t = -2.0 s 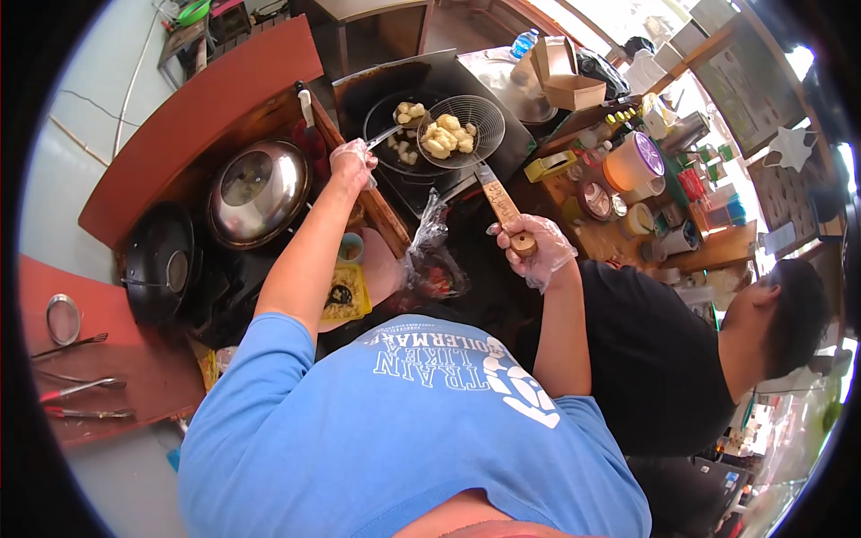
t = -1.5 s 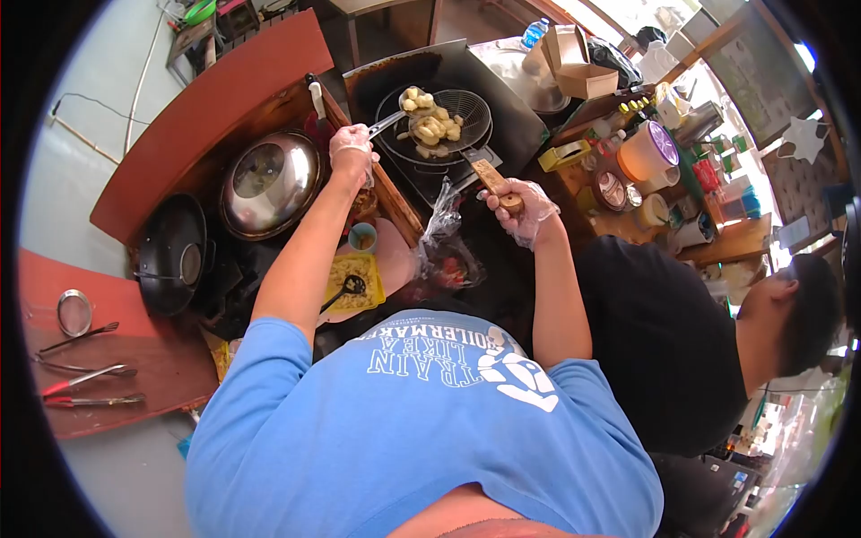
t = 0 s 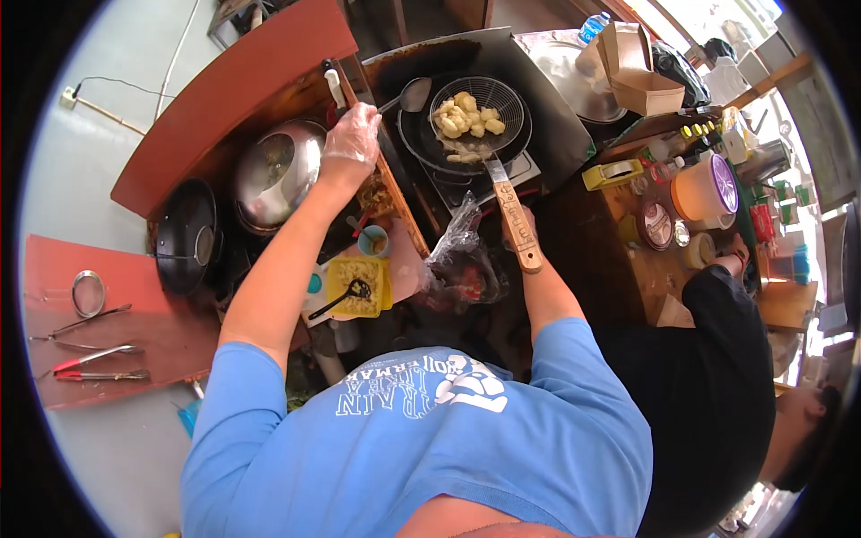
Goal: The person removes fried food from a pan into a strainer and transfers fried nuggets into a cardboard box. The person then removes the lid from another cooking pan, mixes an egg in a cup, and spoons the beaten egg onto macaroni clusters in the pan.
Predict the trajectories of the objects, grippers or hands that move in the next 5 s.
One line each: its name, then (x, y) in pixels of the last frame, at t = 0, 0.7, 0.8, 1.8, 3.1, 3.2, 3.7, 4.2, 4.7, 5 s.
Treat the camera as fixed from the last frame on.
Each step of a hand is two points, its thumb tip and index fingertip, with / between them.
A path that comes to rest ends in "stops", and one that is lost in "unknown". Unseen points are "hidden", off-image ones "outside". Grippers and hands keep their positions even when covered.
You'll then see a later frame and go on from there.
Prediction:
wire strainer with wooden handle: (479, 122) (468, 133) (468, 129) (482, 149) (466, 135) (467, 130) (467, 115) (472, 147) (466, 151) (459, 146)
metal ladle with pink handle tip: (398, 101) (395, 137) (415, 154) (419, 118) (382, 145) (397, 152) (440, 155) (422, 129) (406, 111) (410, 111)
left hand: (378, 115)/(372, 114) (372, 117)/(367, 120) (381, 132)/(377, 137) (382, 120)/(381, 128) (360, 136)/(357, 138) (365, 138)/(361, 143) (409, 146)/(404, 151) (406, 134)/(396, 144) (373, 119)/(377, 124) (372, 119)/(374, 123)
right hand: (505, 210)/(507, 215) (508, 231)/(493, 229) (515, 233)/(498, 229) (524, 260)/(508, 259) (505, 224)/(490, 222) (506, 219)/(490, 218) (514, 209)/(492, 207) (510, 245)/(496, 245) (509, 248)/(496, 248) (503, 235)/(492, 236)

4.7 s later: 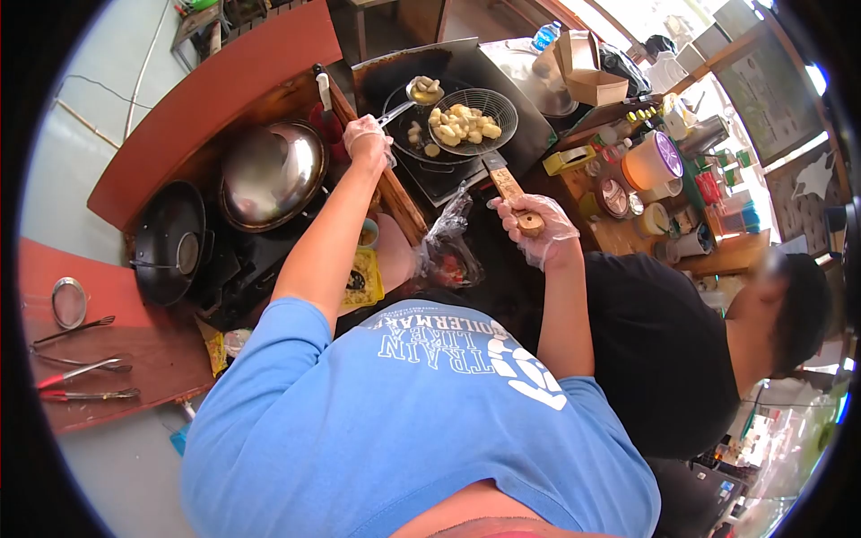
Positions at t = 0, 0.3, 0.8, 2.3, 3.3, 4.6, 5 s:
wire strainer with wooden handle: (475, 128) (463, 125) (462, 121) (481, 93) (484, 129) (451, 132) (446, 128)
metal ladle with pink handle tip: (401, 108) (409, 105) (419, 88) (424, 131) (419, 119) (381, 119) (396, 143)
left hand: (372, 115)/(375, 119) (378, 112)/(377, 116) (398, 107)/(394, 106) (403, 129)/(403, 130) (397, 120)/(396, 124) (367, 130)/(363, 133) (331, 133)/(321, 141)
right hand: (515, 199)/(501, 203) (506, 193)/(494, 197) (507, 195)/(493, 199) (536, 158)/(518, 161) (536, 207)/(520, 210) (501, 201)/(487, 201) (487, 193)/(471, 194)

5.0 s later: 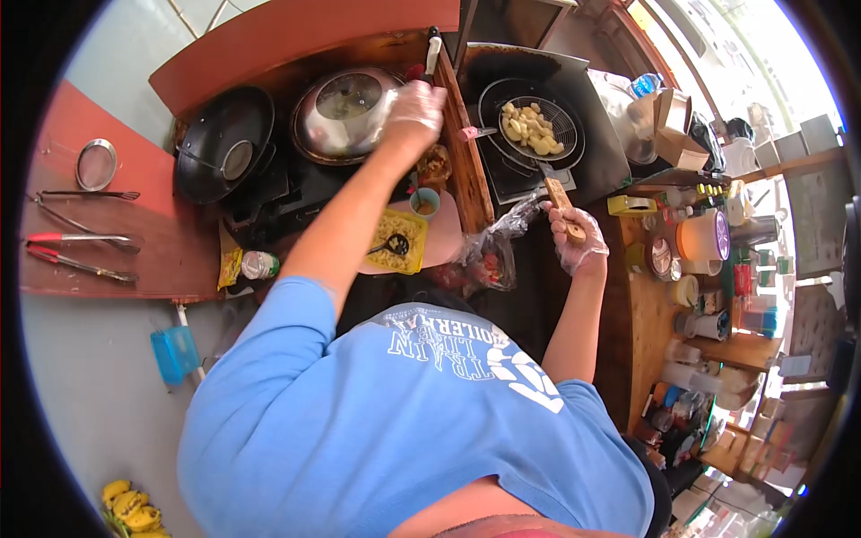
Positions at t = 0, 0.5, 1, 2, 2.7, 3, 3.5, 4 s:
domed steel and glass pan lid: (347, 114) (366, 111) (379, 82) (234, 141) (231, 137) stops
small metal spoon: (417, 195) (417, 195) (417, 195) (417, 195) (417, 195) (412, 191) (402, 182) (423, 198)
left hand: (438, 96)/(423, 99) (357, 85)/(349, 80) (351, 50)/(336, 54) (205, 121)/(198, 124) (234, 123)/(221, 118) (356, 199)/(354, 195) (407, 192)/(402, 189) (421, 198)/(419, 190)
right hand: (567, 209)/(550, 204) (559, 209)/(538, 203) (568, 212)/(541, 203) (575, 238)/(539, 223) (436, 232)/(439, 225) (431, 201)/(433, 191) (429, 203)/(429, 190) (429, 224)/(429, 180)

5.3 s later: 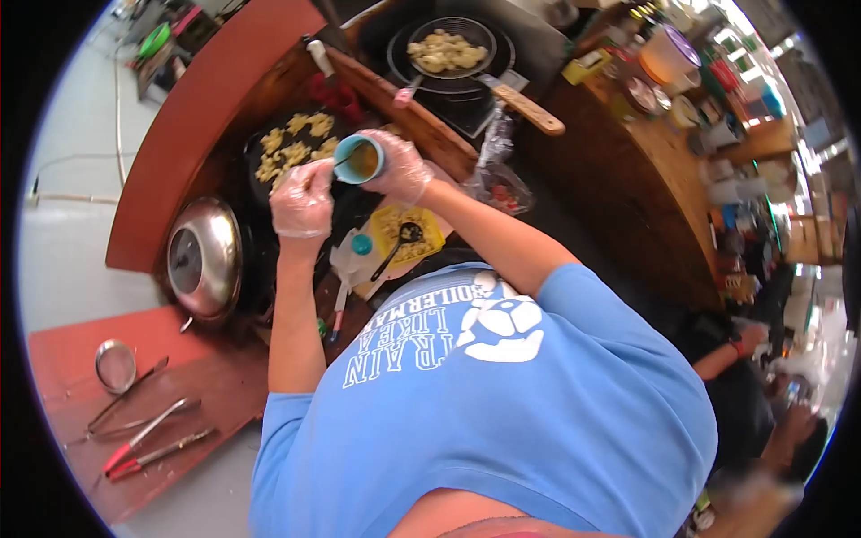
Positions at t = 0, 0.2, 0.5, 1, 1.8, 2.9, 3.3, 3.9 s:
small blue plastic cup: (359, 159) (354, 154) (339, 155) (324, 156) (317, 148) (327, 141) (289, 152) (283, 152)
small metal spoon: (344, 160) (343, 160) (332, 160) (314, 178) (304, 169) (254, 161) (291, 158) (287, 172)
left hand: (328, 166)/(328, 164) (322, 179)/(322, 170) (318, 178)/(317, 170) (283, 181)/(292, 181) (263, 179)/(274, 178) (230, 175)/(238, 175) (267, 171)/(265, 166) (253, 182)/(261, 180)
right hand: (359, 182)/(356, 139) (353, 177)/(349, 134) (339, 170)/(331, 132) (327, 172)/(317, 135) (324, 169)/(320, 135) (332, 163)/(330, 128) (299, 165)/(285, 136) (298, 162)/(280, 140)

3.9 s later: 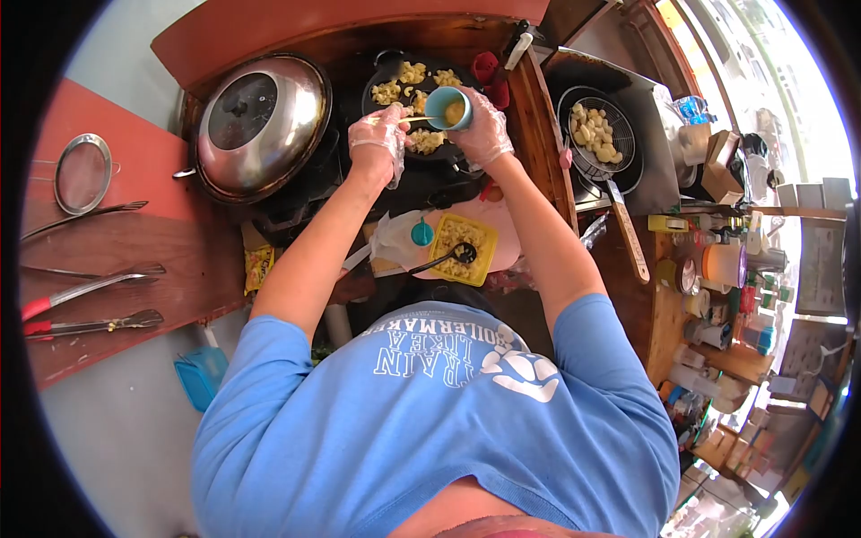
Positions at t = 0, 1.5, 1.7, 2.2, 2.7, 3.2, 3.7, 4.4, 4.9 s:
small blue plastic cup: (449, 108) (437, 113) (422, 105) (417, 93) (429, 91) (440, 94) (408, 90) (407, 68) (433, 66)
small metal spoon: (418, 118) (423, 117) (403, 114) (380, 101) (354, 99) (366, 104) (390, 93) (369, 70) (373, 69)
left hand: (398, 106)/(405, 111) (414, 120)/(415, 113) (381, 108)/(390, 113) (347, 93)/(358, 97) (323, 96)/(334, 99) (357, 119)/(357, 111) (384, 96)/(384, 89) (337, 63)/(347, 66) (364, 73)/(364, 73)
right hand: (451, 128)/(455, 94) (435, 127)/(443, 92) (425, 120)/(429, 86) (413, 118)/(426, 81) (428, 115)/(442, 79) (436, 121)/(452, 83) (414, 107)/(414, 68) (406, 93)/(419, 58) (433, 89)/(446, 60)

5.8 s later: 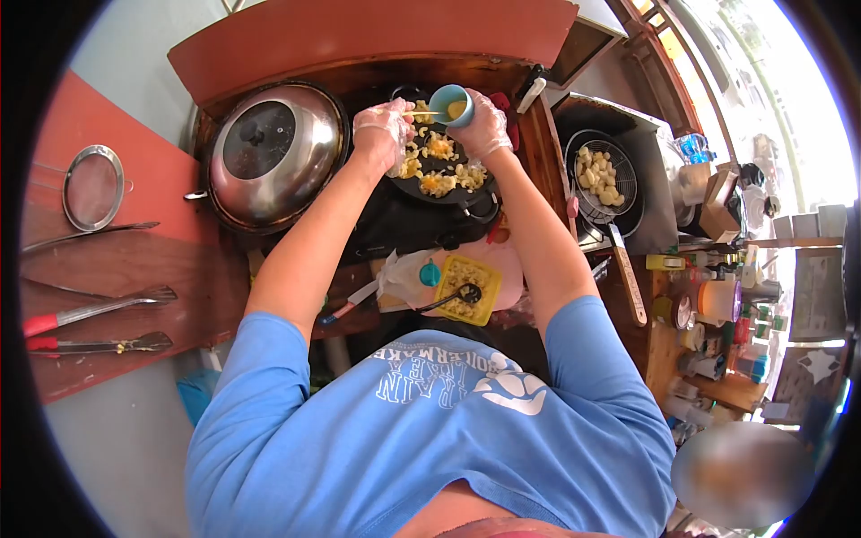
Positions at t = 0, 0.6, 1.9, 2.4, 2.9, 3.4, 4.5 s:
small blue plastic cup: (451, 106) (479, 100) (477, 116) (505, 125) (528, 137) (511, 140) (507, 136)
small metal spoon: (425, 113) (416, 87) (453, 120) (456, 90) (478, 93) (482, 105) (463, 126)
left hand: (403, 99)/(410, 106) (395, 72)/(399, 79) (431, 104)/(436, 111) (430, 73)/(434, 82) (463, 110)/(466, 101) (445, 97)/(450, 98) (442, 118)/(439, 119)
right hand: (450, 126)/(461, 94) (470, 127)/(492, 97) (474, 140)/(488, 109) (489, 148)/(513, 127) (511, 158)/(539, 137) (498, 157)/(523, 125) (521, 142)/(518, 129)

